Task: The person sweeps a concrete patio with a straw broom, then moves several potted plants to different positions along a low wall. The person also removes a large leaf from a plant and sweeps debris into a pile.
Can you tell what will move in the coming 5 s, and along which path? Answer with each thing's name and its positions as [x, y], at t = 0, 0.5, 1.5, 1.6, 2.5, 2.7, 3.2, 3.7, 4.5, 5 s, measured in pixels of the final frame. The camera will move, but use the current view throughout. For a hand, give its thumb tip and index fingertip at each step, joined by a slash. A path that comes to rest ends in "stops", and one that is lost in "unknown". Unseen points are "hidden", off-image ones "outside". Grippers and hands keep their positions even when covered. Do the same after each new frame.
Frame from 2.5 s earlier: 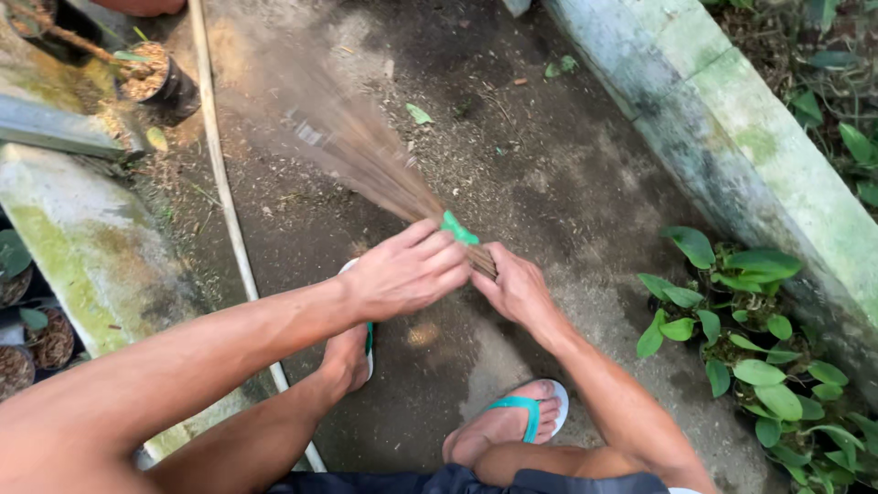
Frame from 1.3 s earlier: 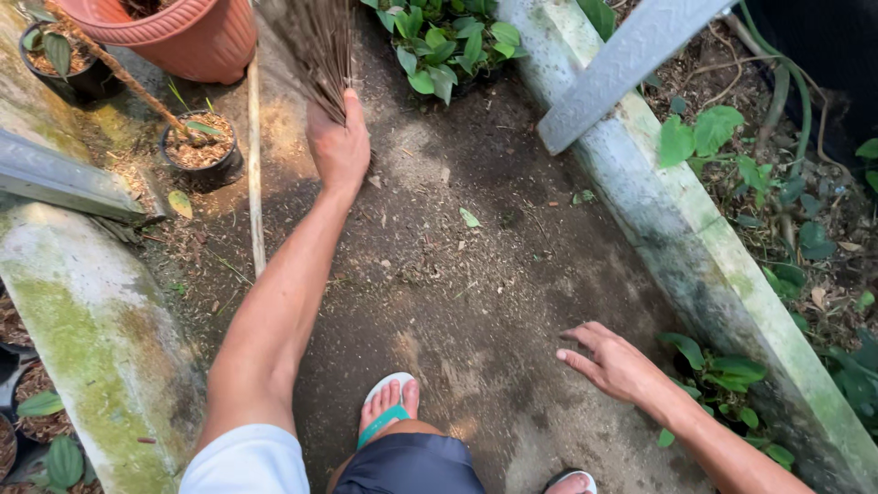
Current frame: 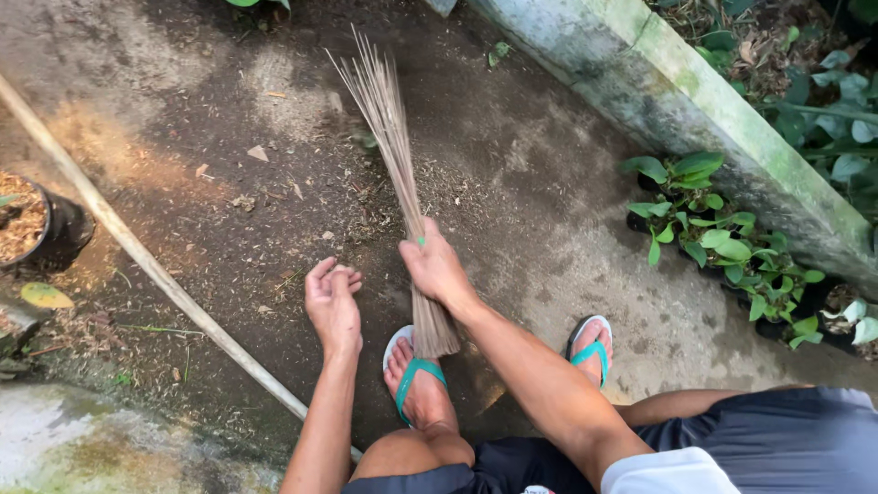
straw broom with green binding: [405, 199] [447, 151] [472, 144] [502, 134] [565, 137] [566, 122] [651, 59] [589, 145] [601, 116] [562, 214]
left hand: [338, 270]/[332, 260] [352, 255]/[347, 246] [340, 260]/[336, 251] [341, 265]/[336, 255] [350, 270]/[346, 261] [357, 271]/[355, 262] [370, 268]/[371, 259] [371, 266]/[372, 257] [374, 262]/[375, 253] [374, 259]/[374, 251]
right hand: [415, 241]/[426, 219] [448, 181]/[456, 172] [477, 184]/[488, 151] [491, 170]/[508, 145] [542, 171]/[563, 125] [553, 161]/[563, 118] [634, 104]/[653, 68] [611, 193]/[625, 134] [599, 167]/[621, 121] [530, 241]/[550, 227]

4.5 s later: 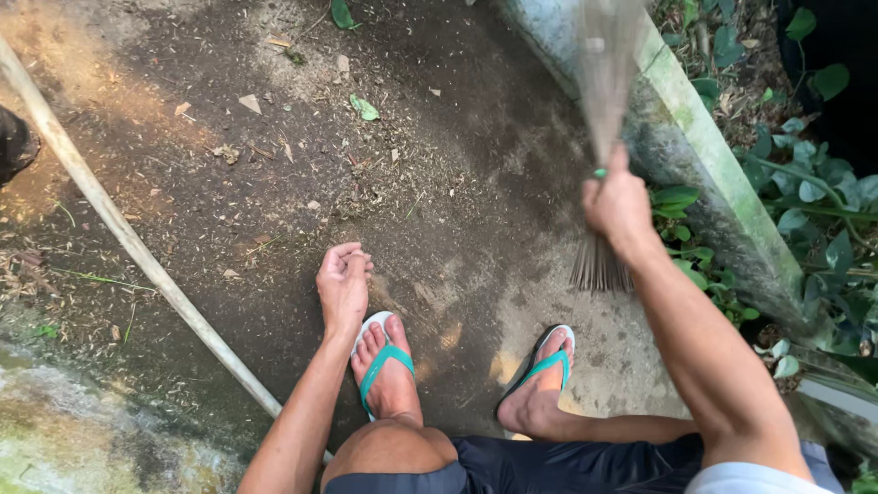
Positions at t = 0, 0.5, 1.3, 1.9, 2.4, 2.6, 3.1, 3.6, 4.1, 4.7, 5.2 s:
straw broom with green binding: [604, 137] [544, 225] [424, 220] [458, 202] [436, 156] [495, 168] [487, 155] [480, 191] [471, 187] [406, 203] [354, 243]
black plant pot with coir pole: [14, 143] [14, 143] [14, 143] [14, 143] [14, 143] [14, 143] [14, 143] [14, 143] [14, 143] [14, 143] outside
left hand: [358, 255]/[358, 246] [358, 252]/[358, 244] [360, 253]/[359, 245] [355, 256]/[354, 248] [348, 257]/[347, 249] [345, 258]/[343, 249] [340, 259]/[338, 250] [330, 252]/[328, 244] [318, 259]/[314, 249] outside outside
right hand: [596, 185]/[621, 145] [511, 247]/[531, 235] [446, 272]/[460, 239] [458, 252]/[474, 215] [446, 201]/[454, 163] [474, 199]/[492, 175] [460, 185]/[476, 155] [448, 216]/[465, 184] [436, 229]/[441, 202] [404, 244]/[414, 201] [387, 276]/[371, 222]

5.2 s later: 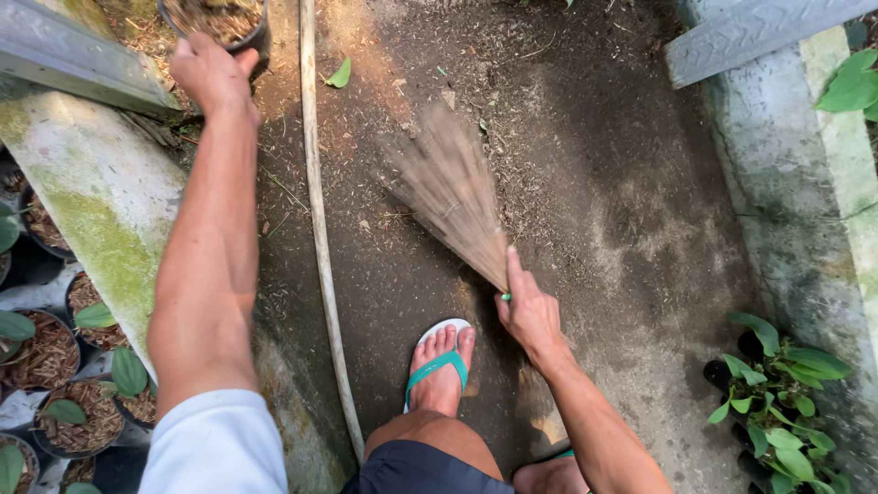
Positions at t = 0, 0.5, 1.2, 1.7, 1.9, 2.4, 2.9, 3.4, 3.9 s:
straw broom with green binding: [483, 254] [432, 240] stops
black plant pot with coir pole: [217, 22] [401, 59] [671, 257] [756, 283] [772, 281] [788, 289] [769, 280] [779, 285] [768, 279]
left hand: [199, 39]/[222, 46] [340, 67]/[360, 86] [622, 235]/[620, 228] [718, 262]/[715, 248] [736, 262]/[732, 250] [763, 260]/[763, 260] [766, 251]/[748, 254] [785, 257]/[775, 254] [724, 239]/[713, 221]
right hand: [499, 297]/[515, 245] [475, 253]/[493, 220] [707, 285]/[742, 263] [860, 384]/outside [825, 379]/[846, 372] [795, 370]/[807, 363] [747, 320]/[729, 313] [744, 309]/[733, 303] [732, 300]/[715, 286]

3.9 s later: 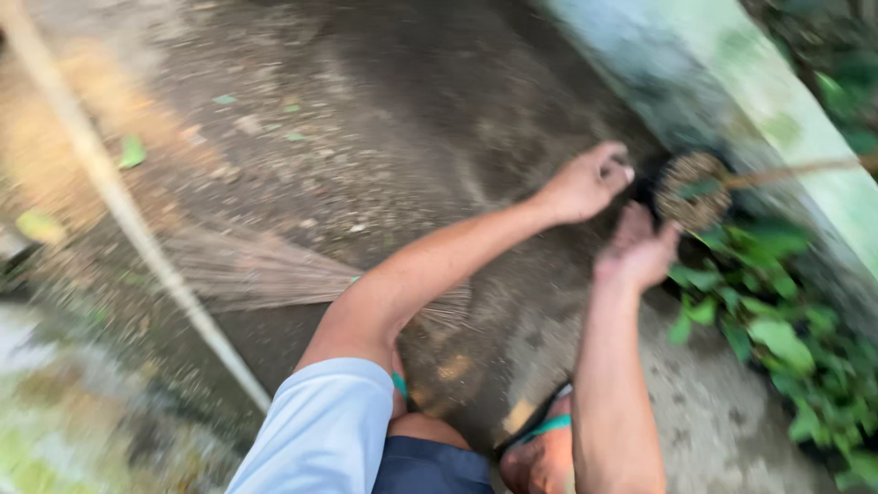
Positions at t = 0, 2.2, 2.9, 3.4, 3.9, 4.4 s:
straw broom with green binding: [309, 279] [309, 279] [309, 279] [309, 279] [309, 279] [335, 279]
black plant pot with small leafy cutting: hidden hidden [56, 161] [549, 246] [659, 268] [628, 292]
right hand: [682, 231]/[667, 216] [263, 298]/[257, 248] [303, 248]/[312, 211] [573, 280]/[567, 256] [653, 309]/[641, 298] [379, 311]/[367, 259]

